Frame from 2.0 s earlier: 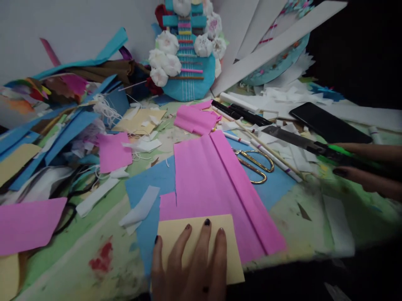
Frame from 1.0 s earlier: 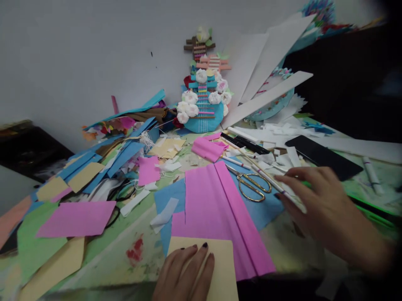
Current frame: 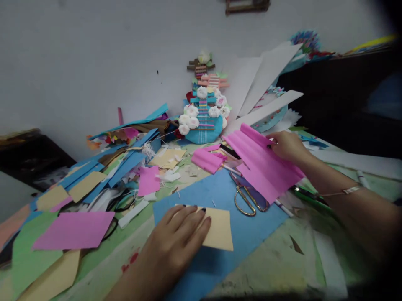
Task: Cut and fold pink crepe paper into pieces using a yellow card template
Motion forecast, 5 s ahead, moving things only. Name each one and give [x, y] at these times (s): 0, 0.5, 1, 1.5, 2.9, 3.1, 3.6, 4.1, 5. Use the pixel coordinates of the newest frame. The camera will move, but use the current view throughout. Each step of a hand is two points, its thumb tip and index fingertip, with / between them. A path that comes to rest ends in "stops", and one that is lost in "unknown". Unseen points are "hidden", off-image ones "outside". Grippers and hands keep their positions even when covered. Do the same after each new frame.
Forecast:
yellow card template: [207, 227] [213, 198] [208, 199] [209, 201] [204, 193] [202, 195] [198, 187] [220, 210] [220, 210]
large pink crepe paper sheet: [264, 161] [261, 159] [261, 159] [261, 159] [261, 159] [261, 159] [261, 159] [271, 163] [233, 163]
small pink crepe paper piece: [207, 160] [199, 156] [196, 153] [192, 174] [213, 179] [210, 179] [188, 199] [158, 163] [158, 172]
left hand: [198, 231]/[210, 220] [214, 211]/[219, 198] [196, 185]/[202, 183] [185, 174]/[185, 171] [200, 200]/[200, 178] [197, 186]/[199, 182] [193, 181]/[191, 178] [153, 166]/[146, 164] [222, 179]/[219, 131]
right hand: [263, 142]/[265, 138] [207, 165]/[205, 158] [198, 158]/[198, 153] [207, 160]/[208, 163] [208, 197]/[206, 179] [205, 200]/[204, 181] [203, 188]/[205, 168] [247, 152]/[249, 148] [231, 159]/[220, 162]

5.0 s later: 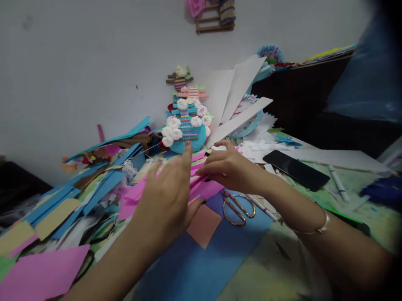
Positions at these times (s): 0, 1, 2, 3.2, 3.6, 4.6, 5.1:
yellow card template: [203, 225] [203, 225] [203, 225] [204, 193] [222, 170] [207, 227] [207, 228]
large pink crepe paper sheet: [195, 184] [147, 252] [146, 285] [149, 258] [168, 238] [164, 253] [158, 265]
left hand: [200, 194]/[189, 146] [148, 233]/[159, 217] unknown
right hand: [208, 172]/[198, 176] [204, 201]/[201, 175] [201, 222]/[205, 229] [205, 191]/[215, 192] [217, 167]/[219, 171] [206, 217]/[201, 206] [203, 218]/[202, 204]

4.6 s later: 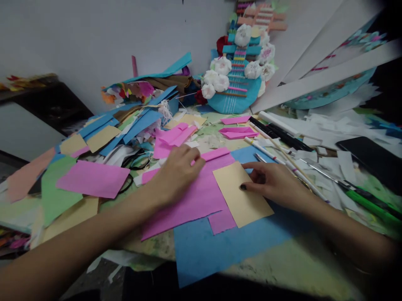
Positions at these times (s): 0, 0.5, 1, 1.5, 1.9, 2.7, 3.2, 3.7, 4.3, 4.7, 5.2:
yellow card template: [242, 194] [239, 191] [237, 188] [237, 187] [237, 186] [238, 188] [238, 187] [235, 183] [234, 185] [234, 186] [236, 188]
large pink crepe paper sheet: [192, 199] [186, 206] [187, 212] [180, 188] stops
left hand: [197, 168]/[198, 166] [205, 179]/[205, 176] [206, 178]/[212, 173] [208, 181]/[223, 175] [208, 185]/[226, 180] [206, 187]/[230, 188] [219, 193]/[231, 190] [217, 196]/[229, 193] [217, 195]/[230, 194] [220, 195]/[230, 192] [218, 201]/[230, 193]

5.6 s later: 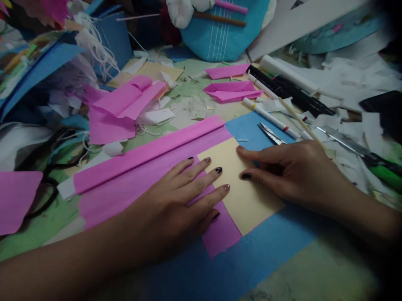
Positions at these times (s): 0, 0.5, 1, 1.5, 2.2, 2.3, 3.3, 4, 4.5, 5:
green utility knife: [380, 165] [380, 165] [380, 165] [380, 165] [380, 165] [380, 165] hidden outside outside outside
left hand: [208, 208]/[227, 191] [205, 210]/[227, 192] [205, 209]/[226, 191] [205, 210]/[227, 192] [233, 211]/[259, 196] [260, 224]/[268, 194] [238, 206]/[251, 197] [223, 205]/[244, 198] [226, 205]/[250, 194] [227, 205]/[246, 199]
right hand: [248, 170]/[237, 157] [247, 170]/[240, 163] [247, 170]/[237, 158] [248, 170]/[241, 165] [247, 174]/[252, 174] [297, 164]/[287, 162] unknown

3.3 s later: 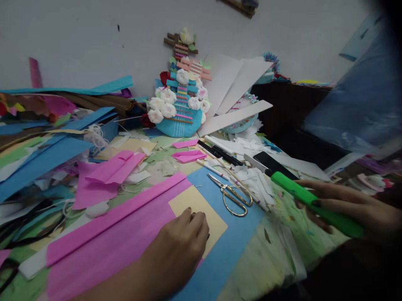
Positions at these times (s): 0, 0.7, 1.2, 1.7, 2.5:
green utility knife: hidden [283, 198] [279, 205] [275, 211] [221, 149]
left hand: [197, 234]/[206, 226] [187, 237]/[202, 228] [190, 236]/[205, 224] [190, 236]/[203, 228] [200, 235]/[202, 222]

